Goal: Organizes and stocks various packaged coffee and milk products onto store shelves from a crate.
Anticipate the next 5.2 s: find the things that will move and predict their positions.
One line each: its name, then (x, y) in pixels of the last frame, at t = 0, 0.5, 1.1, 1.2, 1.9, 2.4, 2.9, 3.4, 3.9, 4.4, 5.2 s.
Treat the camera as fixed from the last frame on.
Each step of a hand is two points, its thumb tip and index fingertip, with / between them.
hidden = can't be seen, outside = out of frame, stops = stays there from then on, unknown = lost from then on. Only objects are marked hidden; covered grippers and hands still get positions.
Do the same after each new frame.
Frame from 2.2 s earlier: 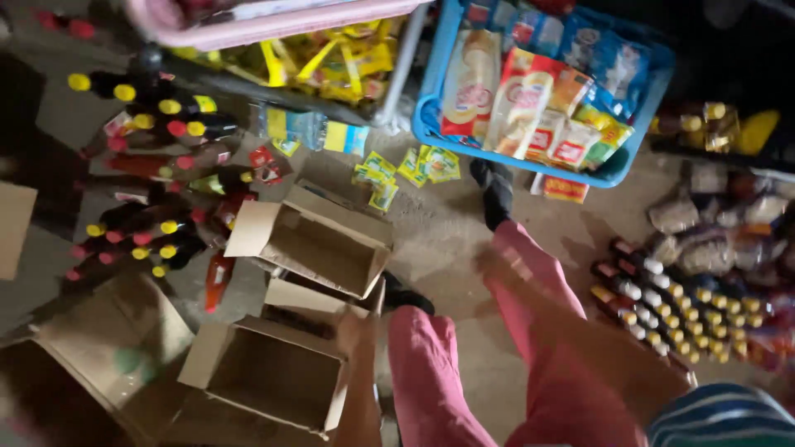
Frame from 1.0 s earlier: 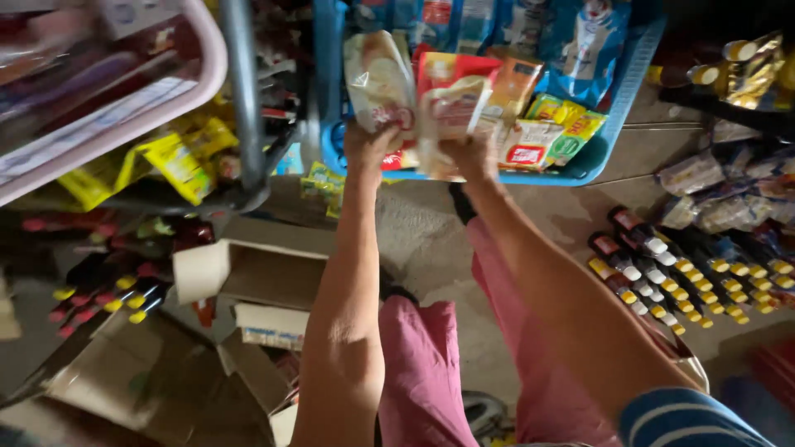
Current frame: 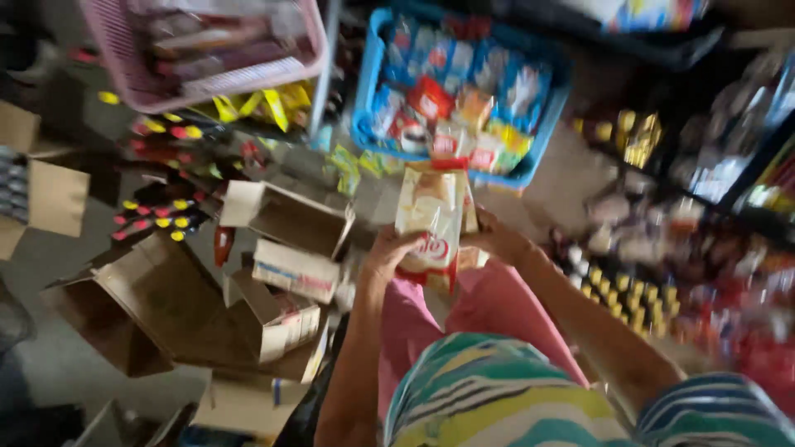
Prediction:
cream and red Coffee-mate pouch: (430, 223) (422, 192) (415, 219) (438, 221) (460, 235) (468, 226) hidden hidden hidden hidden hidden
cream and red Coffee-mate pouch: (462, 205) (496, 117) (596, 207) (584, 202) hidden hidden hidden hidden hidden hidden hidden
left hand: (422, 245)/(423, 234) (415, 225)/(402, 181) (382, 209)/(358, 168) (401, 211)/(374, 168) (400, 143)/(396, 90) (410, 120)/(406, 53) unknown
right hand: (458, 246)/(452, 227) (508, 216)/(484, 175) (588, 210)/(549, 168) (570, 199)/(543, 166) unknown

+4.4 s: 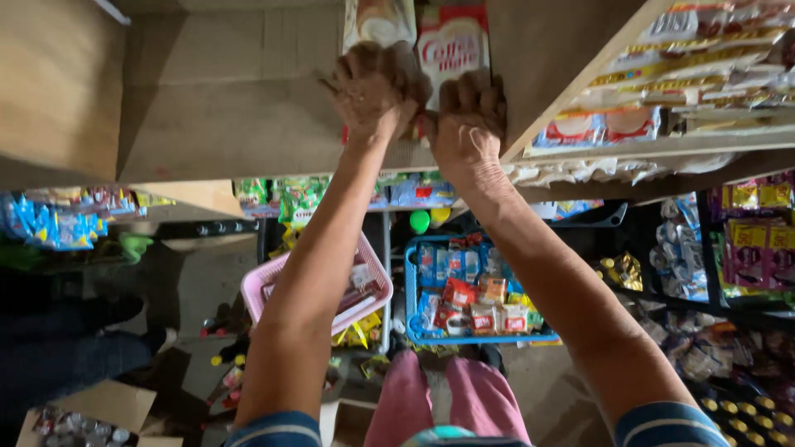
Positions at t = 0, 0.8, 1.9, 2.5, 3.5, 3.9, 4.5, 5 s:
cream and red Coffee-mate pouch: (379, 56) (356, 80) (355, 105) hidden hidden hidden hidden hidden
cream and red Coffee-mate pouch: (453, 68) (439, 59) hidden hidden hidden hidden hidden hidden
large blue Bear Brand milk pouch: (529, 276) (529, 276) (529, 276) (529, 276) (529, 276) (529, 276) (537, 266) (565, 265)
blue milk pouch with barcode and red panel: (462, 264) (462, 264) (462, 264) (462, 264) (462, 264) (462, 264) (462, 281) (482, 281)
left hand: (413, 86)/(380, 42) (407, 50)/(394, 15) (345, 77)/(338, 85) (416, 363)/(421, 351) (471, 348)/(468, 341) (476, 343)/(473, 337) (457, 289)/(447, 287) (459, 294)/(460, 286)
right hand: (421, 122)/(444, 79) (420, 98)/(435, 54) (369, 112)/(380, 87) (434, 376)/(435, 352) (534, 326)/(536, 327) (509, 301)/(514, 298) (508, 296)/(511, 287) (544, 324)/(537, 307)

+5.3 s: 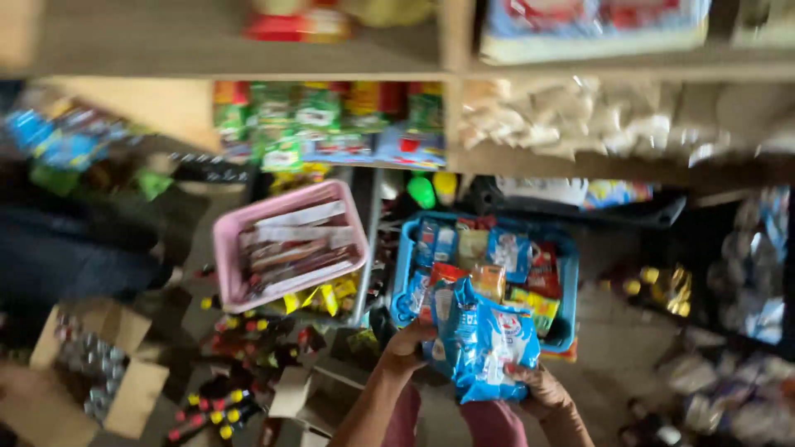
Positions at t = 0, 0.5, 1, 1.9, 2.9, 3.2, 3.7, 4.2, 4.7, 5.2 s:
large blue Bear Brand milk pouch: (494, 348) (291, 305) (87, 27) outside outside outside outside outside outside outside
blue milk pouch with barcode and red panel: (435, 310) (287, 264) (113, 31) outside outside outside outside outside outside outside
left hand: (435, 330)/(449, 305) (282, 268)/(290, 239) (112, 51)/(94, 15) outside outside outside outside outside outside outside
right hand: (508, 370)/(494, 342) (390, 275)/(382, 257) (224, 60)/(212, 24) outside (167, 21)/outside (156, 17)/outside (159, 23)/outside (139, 18)/outside (170, 5)/outside (157, 15)/outside

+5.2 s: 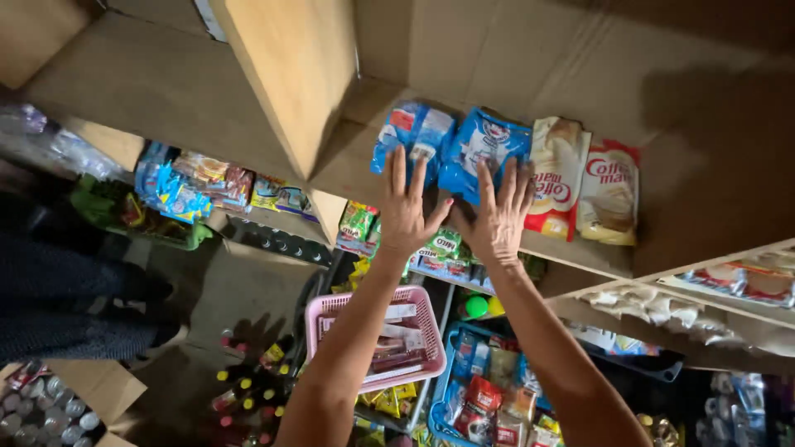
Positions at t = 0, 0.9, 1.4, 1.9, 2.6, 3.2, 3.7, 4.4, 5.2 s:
large blue Bear Brand milk pouch: (486, 156) (400, 160) stops
blue milk pouch with barcode and red panel: (412, 140) (407, 168) stops
large blue Bear Brand milk pouch: (532, 370) (532, 370) (532, 370) (532, 370) (527, 387) (571, 444) outside outside outside
blue milk pouch with barcode and red panel: (471, 356) (471, 356) (471, 356) (471, 356) (471, 356) (471, 356) (462, 358) (497, 379) outside
left hand: (451, 200)/(419, 156) (457, 226)/(430, 181) outside (466, 446)/(455, 439) (515, 394)/(498, 379) (532, 435)/(533, 421) (460, 373)/(445, 360) (489, 383)/(480, 365) outside
right hand: (453, 207)/(487, 162) (463, 241)/(487, 207) outside outside outside outside outside outside outside

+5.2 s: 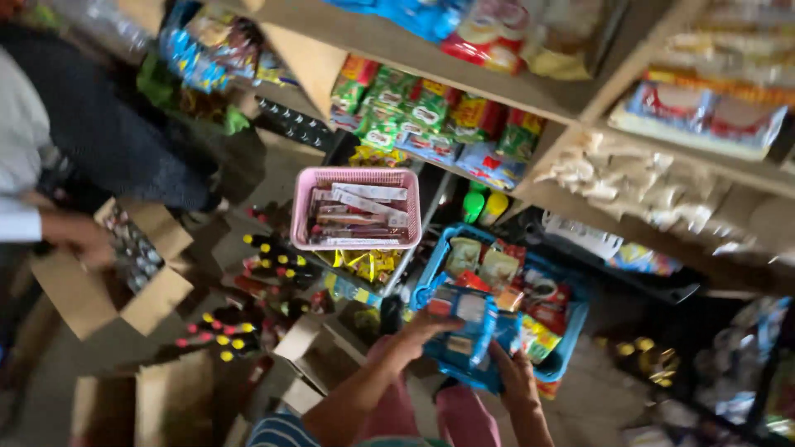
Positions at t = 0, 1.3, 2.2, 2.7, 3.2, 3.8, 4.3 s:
blue milk pouch with barcode and red panel: (360, 4) (360, 4) (360, 4) (360, 4) outside outside hidden
large blue Bear Brand milk pouch: (497, 348) outside outside outside outside outside outside
blue milk pouch with barcode and red panel: (460, 323) outside outside outside outside outside hidden
left hand: (459, 329)/(460, 311) outside outside outside outside outside (308, 6)/outside
right hand: (493, 348)/(490, 341) outside outside outside outside outside (334, 144)/(352, 93)

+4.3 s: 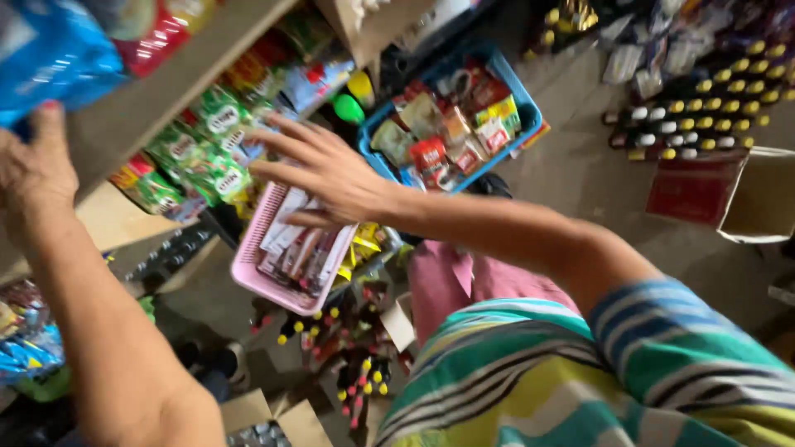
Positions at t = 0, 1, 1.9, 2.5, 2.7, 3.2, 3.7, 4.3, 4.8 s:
small light-blue Bear Brand milk pouch: (433, 190) (433, 190) (440, 197) (478, 220) (483, 225) (487, 234) (504, 236) (529, 179) (512, 192)
small blue milk pouch with barcode: hidden hidden hidden (488, 132) (488, 132) (488, 132) (489, 141) (503, 136) (485, 251)
left hand: (84, 105)/(28, 110) (470, 223)/(462, 222) (445, 199)/(434, 193) (469, 216)/(465, 212) (479, 215)/(471, 215) (470, 185)/(471, 173) (463, 177)/(461, 169) (460, 186)/(449, 170) (451, 235)/(467, 228)
right hand: (281, 220)/(245, 161) (516, 256)/(518, 239) (506, 242)/(508, 234) (487, 219)/(483, 210) (492, 224)/(489, 217) (509, 238)/(502, 227) (523, 237)/(516, 230) (546, 189)/(524, 181) (541, 197)/(516, 186)

